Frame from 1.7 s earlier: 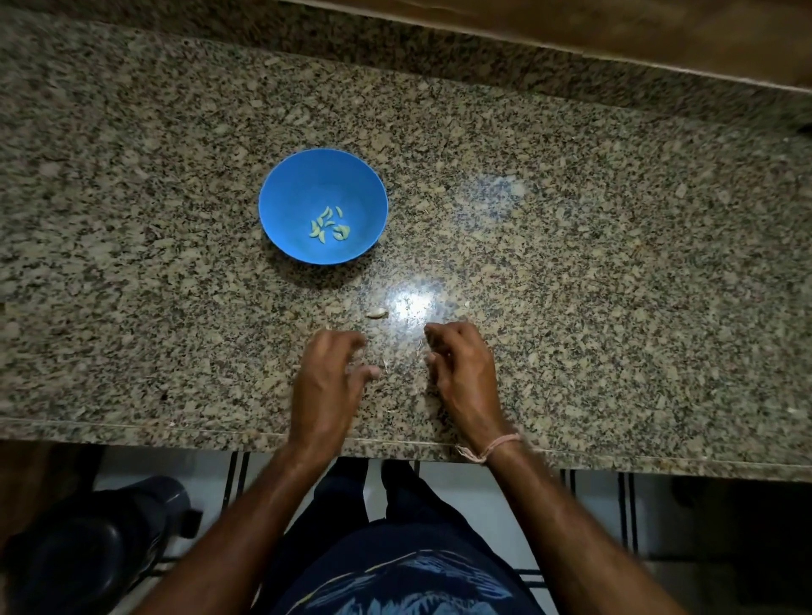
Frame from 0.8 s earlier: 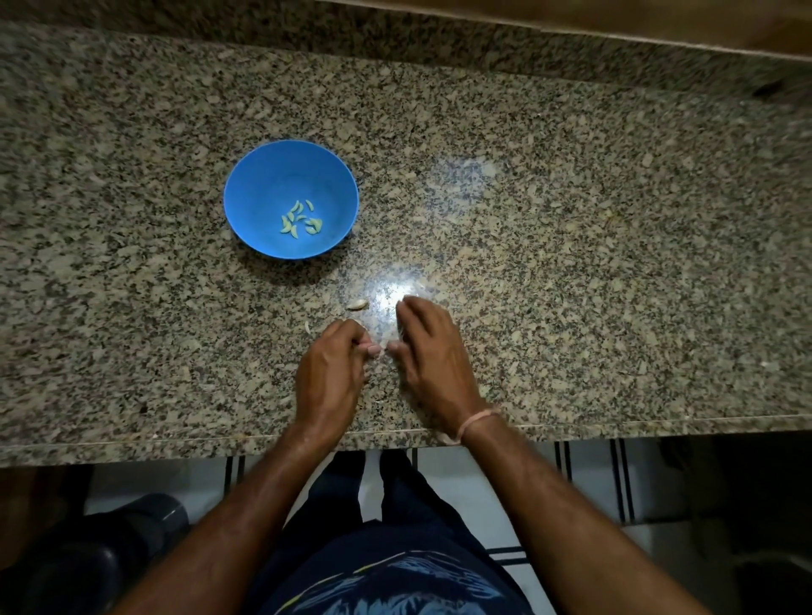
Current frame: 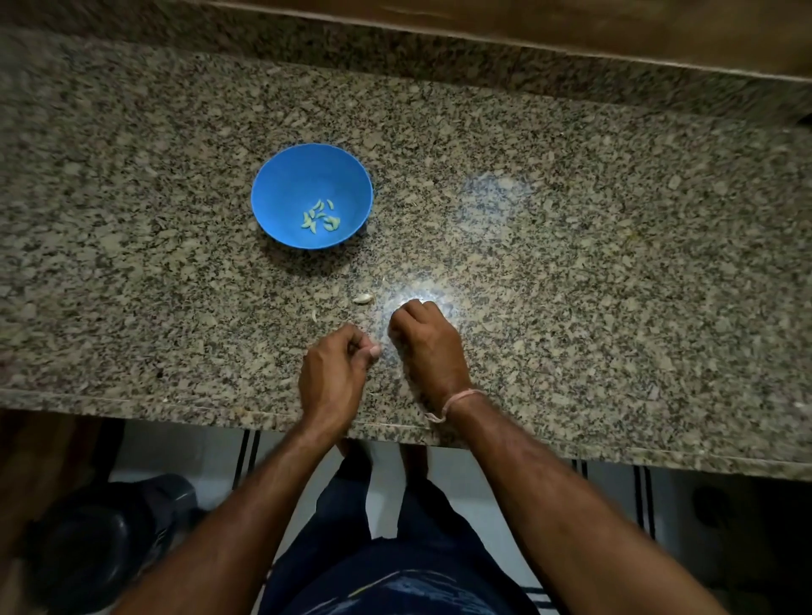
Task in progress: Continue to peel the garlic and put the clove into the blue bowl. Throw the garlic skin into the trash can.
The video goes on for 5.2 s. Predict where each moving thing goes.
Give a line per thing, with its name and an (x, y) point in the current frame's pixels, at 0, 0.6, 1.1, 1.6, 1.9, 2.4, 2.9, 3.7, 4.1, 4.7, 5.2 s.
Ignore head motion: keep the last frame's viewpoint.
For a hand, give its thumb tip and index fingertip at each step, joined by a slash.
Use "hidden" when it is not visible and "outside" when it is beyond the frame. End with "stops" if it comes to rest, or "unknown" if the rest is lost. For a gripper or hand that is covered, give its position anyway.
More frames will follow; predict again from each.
papery garlic skin: (376, 347) (328, 384) outside outside outside hidden hidden hidden hidden hidden hidden
left hand: (376, 343)/(368, 352) (330, 381)/(325, 394) outside outside outside (77, 589)/(82, 580) (63, 558)/(90, 543) outside outside (326, 391)/(317, 364) (324, 320)/(311, 308)
right hand: (397, 330)/(397, 332) (355, 361)/(356, 362) (60, 591)/(30, 601) outside outside (89, 554)/(94, 549) (54, 562)/(72, 557) outside outside (372, 386)/(368, 368) (395, 318)/(404, 285)

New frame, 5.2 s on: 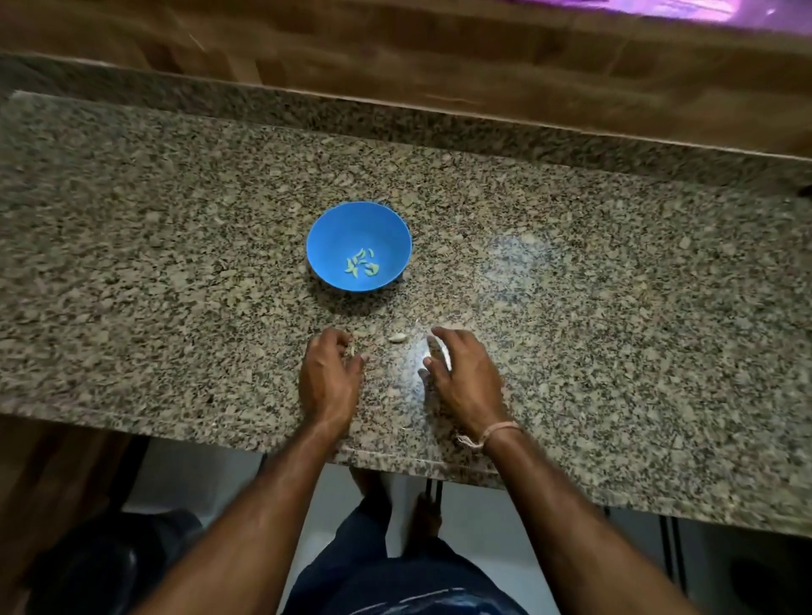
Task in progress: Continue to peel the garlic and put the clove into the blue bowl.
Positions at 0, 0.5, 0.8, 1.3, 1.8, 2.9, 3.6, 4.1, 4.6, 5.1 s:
plump unpeeled garlic clove: (397, 337) (397, 337) (397, 337) (406, 337) (432, 333) (428, 348) (395, 332) stops
thin peeled garlic clove: (350, 347) (350, 297) hidden hidden hidden hidden hidden hidden hidden hidden
left hand: (363, 356)/(351, 344) (348, 300)/(350, 293) (367, 274)/(363, 264) (405, 333)/(409, 326) (433, 336)/(435, 323) (428, 350)/(427, 343) (399, 334)/(393, 320) (411, 366)/(403, 352) (431, 357)/(433, 360) (437, 356)/(441, 367)
right hand: (428, 356)/(436, 326) (418, 359)/(422, 318) (415, 357)/(426, 315) (429, 351)/(429, 327) (442, 338)/(443, 331) (425, 351)/(433, 347) (445, 362)/(446, 361) (443, 362)/(445, 371) (446, 363)/(443, 367) (445, 356)/(449, 365)

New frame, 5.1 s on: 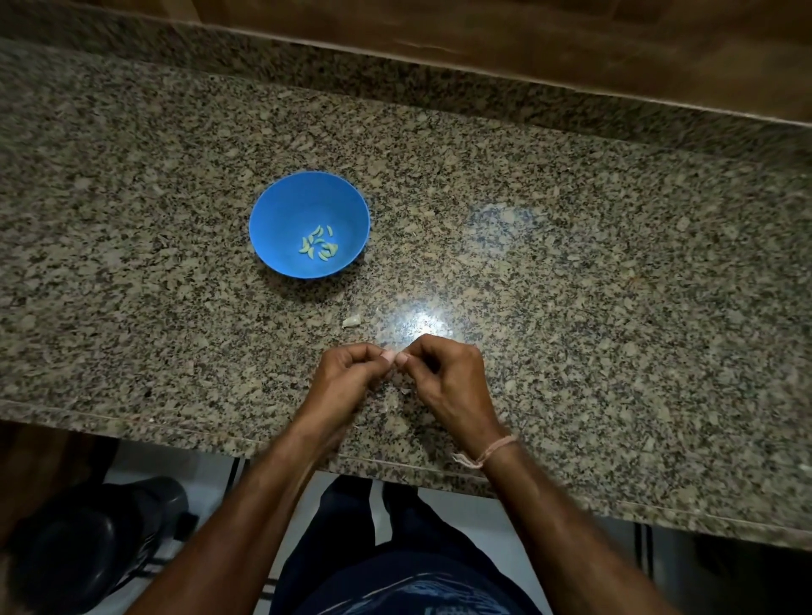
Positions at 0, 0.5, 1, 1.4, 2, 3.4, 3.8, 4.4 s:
left hand: (392, 354)/(397, 366) (393, 351)/(391, 366) (389, 353)/(384, 365) (379, 352)/(378, 367) (384, 356)/(383, 367) (375, 351)/(375, 367) (383, 355)/(383, 367) (387, 359)/(401, 371)

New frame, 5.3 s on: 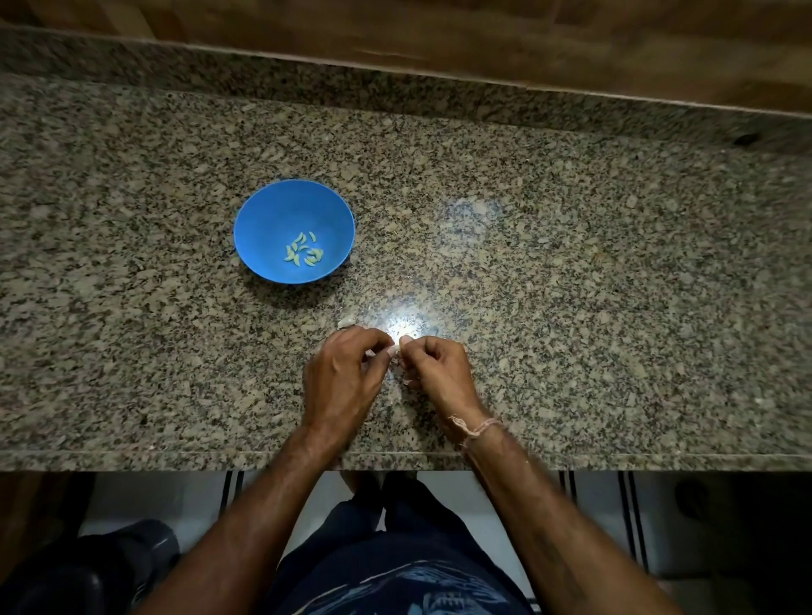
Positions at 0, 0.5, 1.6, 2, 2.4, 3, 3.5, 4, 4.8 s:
small slender garlic clove: (397, 349) (388, 347) (386, 345) (393, 348) (391, 350) (407, 347) (388, 347) (311, 361) (311, 361)
left hand: (391, 347)/(389, 344) (385, 344)/(384, 352) (386, 344)/(396, 351) (391, 351)/(393, 349) (384, 342)/(398, 360) (387, 354)/(390, 339) (381, 347)/(379, 343) (373, 419)/(358, 390) (396, 368)/(395, 366)
right hand: (401, 337)/(401, 361) (392, 349)/(395, 346) (392, 351)/(394, 343) (400, 353)/(397, 343) (399, 351)/(396, 342) (411, 348)/(415, 341) (397, 346)/(400, 339) (438, 403)/(442, 357) (448, 382)/(442, 353)

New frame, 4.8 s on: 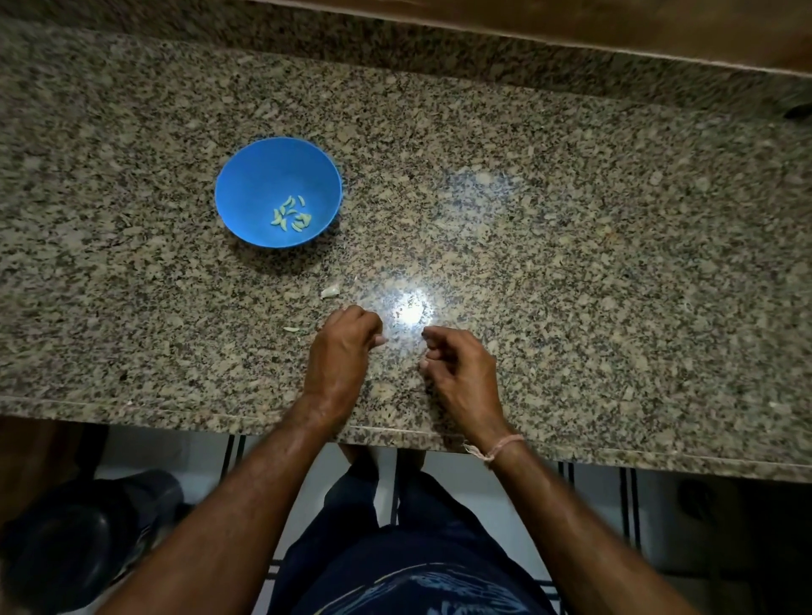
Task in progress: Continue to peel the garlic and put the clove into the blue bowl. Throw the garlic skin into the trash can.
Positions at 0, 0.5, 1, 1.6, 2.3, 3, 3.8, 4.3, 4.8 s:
white scrap of garlic skin: (381, 339) (332, 334) (315, 351) (313, 355) (314, 362) (320, 367) (323, 374) (121, 524) outside
garlic skin flakes: hidden hidden hidden hidden hidden hidden hidden (142, 496) outside
left hand: (379, 342)/(376, 340) (328, 337)/(331, 342) (314, 355)/(316, 362) (315, 357)/(315, 363) (314, 366)/(315, 372) (321, 371)/(322, 379) (324, 378)/(325, 385) (123, 522)/(125, 532) outside
right hand: (431, 360)/(427, 330) (376, 333)/(361, 316) (369, 357)/(361, 312) (360, 377)/(361, 323) (375, 390)/(353, 347) (360, 366)/(359, 308) (367, 356)/(367, 354) (166, 502)/(140, 522) outside

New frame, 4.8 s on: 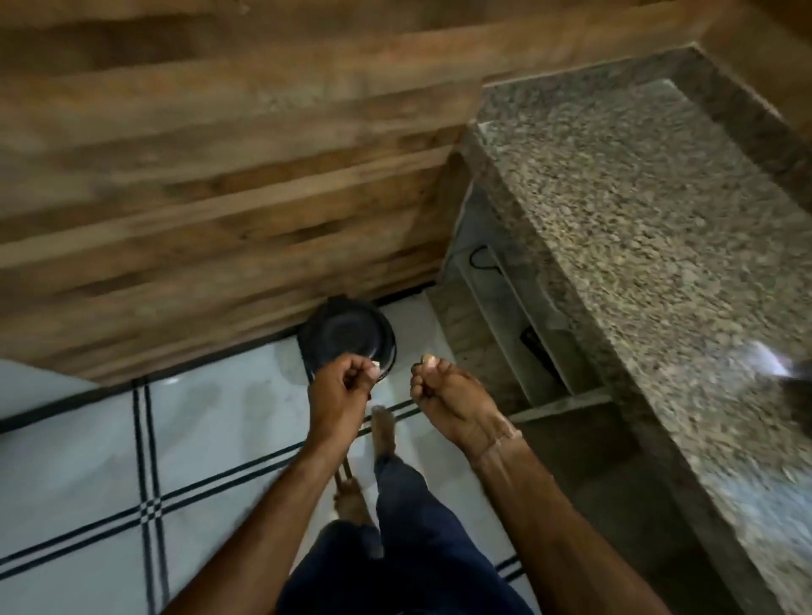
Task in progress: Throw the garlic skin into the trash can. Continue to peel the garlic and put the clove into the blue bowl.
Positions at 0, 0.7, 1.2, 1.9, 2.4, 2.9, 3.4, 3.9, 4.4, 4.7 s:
small slender garlic clove: (789, 474) (789, 474) (789, 474) (789, 474) (789, 474) (789, 474) (789, 474) outside outside outside
white scrap of garlic skin: (376, 365) (328, 352) hidden hidden hidden hidden hidden hidden hidden hidden
garlic skin flakes: (426, 360) (351, 344) hidden hidden hidden hidden hidden hidden hidden hidden
left hand: (374, 369)/(378, 372) (330, 353)/(331, 358) (341, 341)/(336, 345) (337, 309)/(345, 316) (363, 308)/(354, 297) (612, 375)/(600, 348) (798, 485)/(800, 459) outside outside outside
right hand: (420, 367)/(420, 366) (348, 351)/(346, 348) (352, 342)/(349, 340) (340, 307)/(339, 305) (398, 301)/(382, 305) (661, 400)/(628, 407) outside outside outside outside

